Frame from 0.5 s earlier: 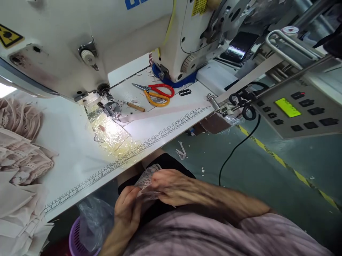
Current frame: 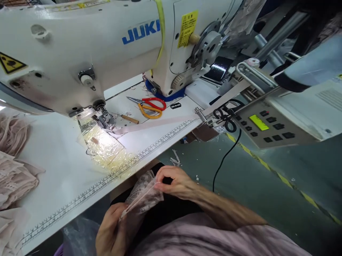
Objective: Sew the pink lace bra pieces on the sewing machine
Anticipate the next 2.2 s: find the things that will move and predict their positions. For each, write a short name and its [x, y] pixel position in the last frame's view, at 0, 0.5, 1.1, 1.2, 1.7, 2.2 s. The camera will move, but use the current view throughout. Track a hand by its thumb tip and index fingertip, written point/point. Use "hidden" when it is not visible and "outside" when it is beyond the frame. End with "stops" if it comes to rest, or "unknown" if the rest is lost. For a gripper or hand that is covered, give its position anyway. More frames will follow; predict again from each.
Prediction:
pink lace bra piece: [142, 199] [144, 208] [130, 241] [127, 250] [126, 233] [125, 225]
right hand: [153, 185]/[159, 187] [153, 201]/[148, 180] [141, 207]/[143, 204] [139, 212]/[137, 207] [131, 210]/[128, 193] [138, 199]/[142, 202]

